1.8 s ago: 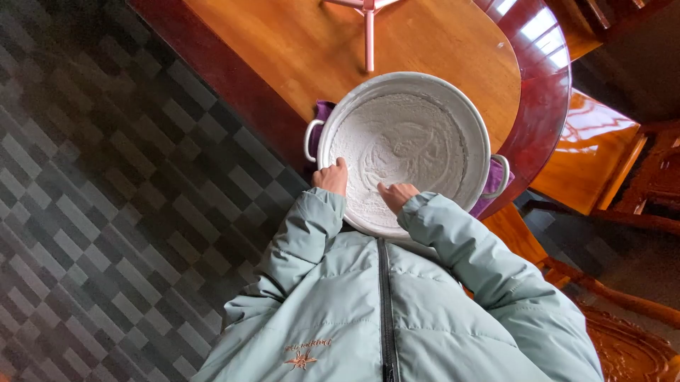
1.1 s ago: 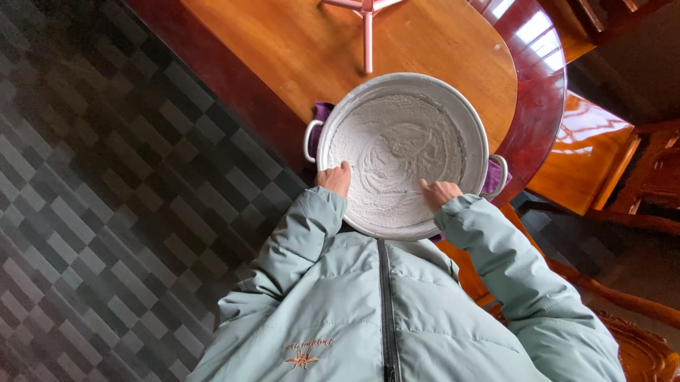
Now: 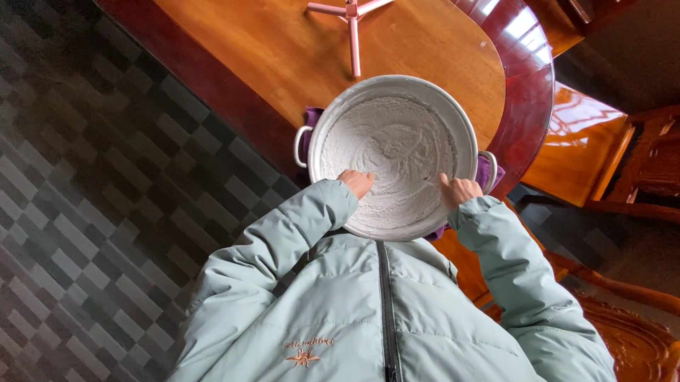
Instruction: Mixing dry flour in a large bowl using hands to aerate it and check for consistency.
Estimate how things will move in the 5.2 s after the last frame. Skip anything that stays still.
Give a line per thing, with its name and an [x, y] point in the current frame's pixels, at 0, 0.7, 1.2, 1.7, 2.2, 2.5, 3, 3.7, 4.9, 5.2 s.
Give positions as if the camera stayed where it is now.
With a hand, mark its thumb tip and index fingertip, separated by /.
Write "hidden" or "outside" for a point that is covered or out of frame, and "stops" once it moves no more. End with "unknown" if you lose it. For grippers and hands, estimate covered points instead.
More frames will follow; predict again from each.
small metal spoon: [431, 184] [430, 184] [430, 189] [431, 189] [430, 188] [431, 189] [433, 185] [442, 176] [423, 142] hidden
left hand: [360, 183]/[365, 180] [376, 183]/[379, 177] [388, 168]/[399, 159] [391, 146]/[400, 139] [370, 139]/[371, 142] [363, 151]/[361, 154] [364, 172]/[366, 173] [376, 174]/[379, 174] [395, 131]/[394, 136] [390, 126]/[392, 131]
right hand: [448, 192]/[446, 191] [448, 197]/[446, 194] [448, 200]/[446, 197] [448, 199]/[445, 197] [447, 198]/[445, 196] [446, 197]/[445, 196] [449, 196]/[448, 194] [456, 186]/[455, 183] [437, 153]/[434, 147] [433, 141]/[429, 136]

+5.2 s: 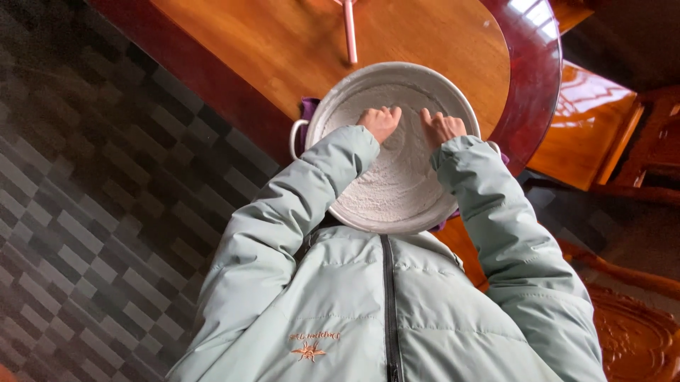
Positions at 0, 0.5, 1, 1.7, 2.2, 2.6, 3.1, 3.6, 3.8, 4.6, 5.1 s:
small metal spoon: hidden hidden hidden hidden hidden hidden hidden [431, 121] [419, 118] [384, 123] [373, 137]
left hand: [387, 113]/[389, 118] [366, 118]/[366, 123] [347, 133]/[346, 140] [332, 152]/[330, 159] [331, 163]/[330, 170] [327, 160]/[329, 167] [325, 156]/[328, 159] [323, 156]/[326, 159] [324, 157]/[327, 160] [334, 171]/[337, 172] [346, 177]/[350, 176]
right hand: [431, 128]/[427, 123] [438, 127]/[437, 123] [444, 131]/[448, 133] [451, 156]/[456, 157] [451, 168]/[451, 171] [455, 170]/[454, 171] [460, 154]/[459, 150] [442, 126]/[444, 127] [428, 124]/[430, 120] [395, 135]/[396, 128] [388, 145]/[387, 140]

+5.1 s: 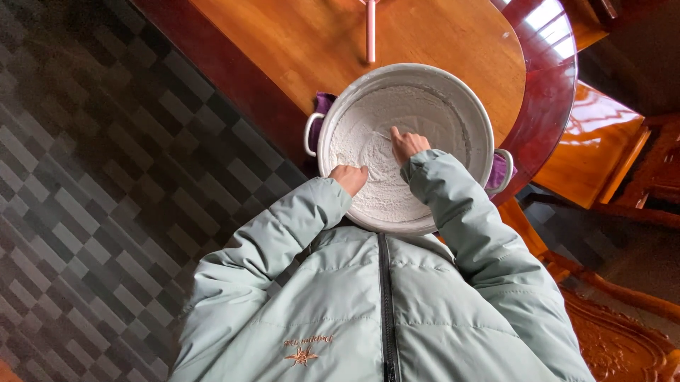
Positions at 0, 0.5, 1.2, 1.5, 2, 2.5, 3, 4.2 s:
small metal spoon: [386, 137] [404, 130] [440, 144] [444, 153] [453, 165] [435, 145] hidden [438, 180]
left hand: [355, 175]/[359, 174] [369, 180]/[372, 180] [382, 172]/[386, 173] [394, 156]/[398, 159] [402, 138]/[404, 142] [393, 130]/[394, 134] [371, 131]/[369, 135] [343, 174]/[345, 174]
right hand: [399, 147]/[398, 142] [413, 137]/[414, 133] [451, 156]/[450, 153] [457, 166]/[457, 164] [468, 179]/[466, 174] [448, 160]/[445, 153] [445, 141]/[448, 139] [452, 187]/[454, 188]

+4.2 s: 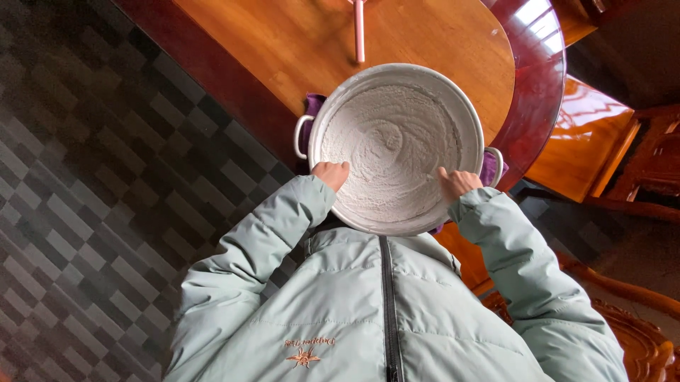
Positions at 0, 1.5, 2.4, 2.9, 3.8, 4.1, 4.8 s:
small metal spoon: [431, 176] [416, 132] [387, 124] [360, 154] [400, 191] [411, 189] [420, 188]
left hand: [337, 173]/[339, 173] [360, 175]/[352, 179] [347, 175]/[343, 185] [341, 168]/[338, 178] [352, 169]/[346, 181] [370, 182]/[362, 189] [408, 168]/[397, 174]
right hand: [446, 183]/[448, 184] [418, 128]/[423, 131] [388, 129]/[389, 125] [367, 158]/[362, 156] [405, 192]/[411, 196] [418, 192]/[427, 199] [428, 191]/[441, 202]

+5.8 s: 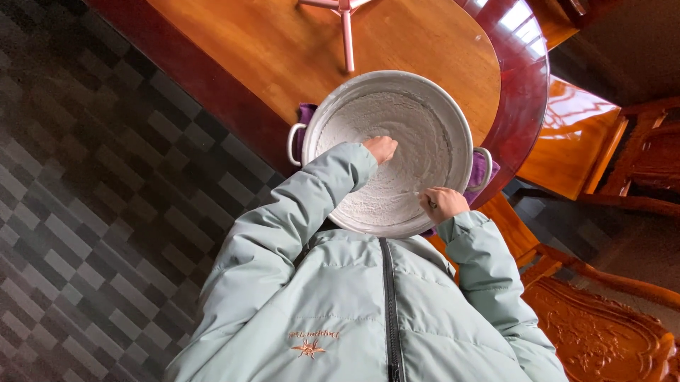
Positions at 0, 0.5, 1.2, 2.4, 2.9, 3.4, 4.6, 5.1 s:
small metal spoon: hidden hidden [389, 175] [369, 169] [349, 168] [343, 166] hidden hidden
small metal spoon: [415, 194] [414, 192] hidden hidden hidden [346, 158] hidden hidden
left hand: [392, 150]/[388, 150] [372, 159]/[366, 164] [385, 193]/[378, 195] [364, 184]/[367, 184] [350, 179]/[352, 178] [346, 178]/[344, 179] [341, 182]/[338, 191] [343, 183]/[341, 191]
right hand: [423, 198]/[432, 206] [424, 194]/[430, 203] [438, 156]/[448, 163] [393, 133]/[400, 135] [365, 144]/[370, 145] [352, 158]/[353, 160] [355, 199]/[363, 202] [380, 203]/[383, 208]

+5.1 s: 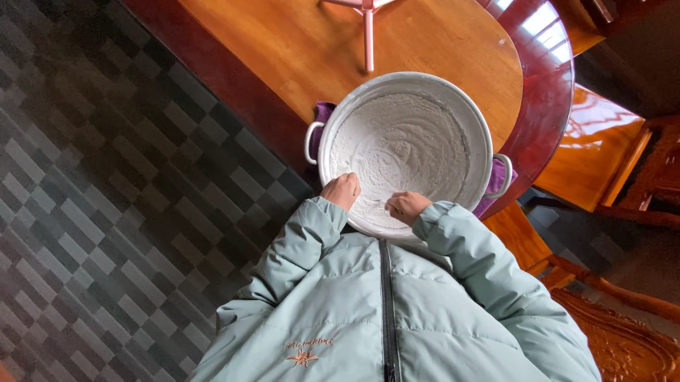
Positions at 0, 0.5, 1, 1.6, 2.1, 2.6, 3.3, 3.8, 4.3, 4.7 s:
small metal spoon: hidden hidden hidden hidden hidden hidden [370, 174] [369, 179] [362, 186] [353, 184]
left hand: [353, 182]/[351, 190] [352, 185]/[350, 193] [360, 193]/[357, 199] [405, 189]/[399, 187] [406, 159]/[403, 157] [376, 159]/[374, 164] [372, 189]/[370, 192] [370, 194]/[369, 197] [361, 193]/[362, 196] [354, 190]/[349, 198]
right hand: [389, 204]/[391, 209] [422, 195]/[428, 200] [443, 179]/[450, 185] [440, 178]/[448, 184] [439, 176]/[447, 183] [442, 167]/[449, 172] [432, 132]/[439, 137] [402, 124]/[407, 127] [371, 140]/[376, 139] [357, 158]/[358, 160]

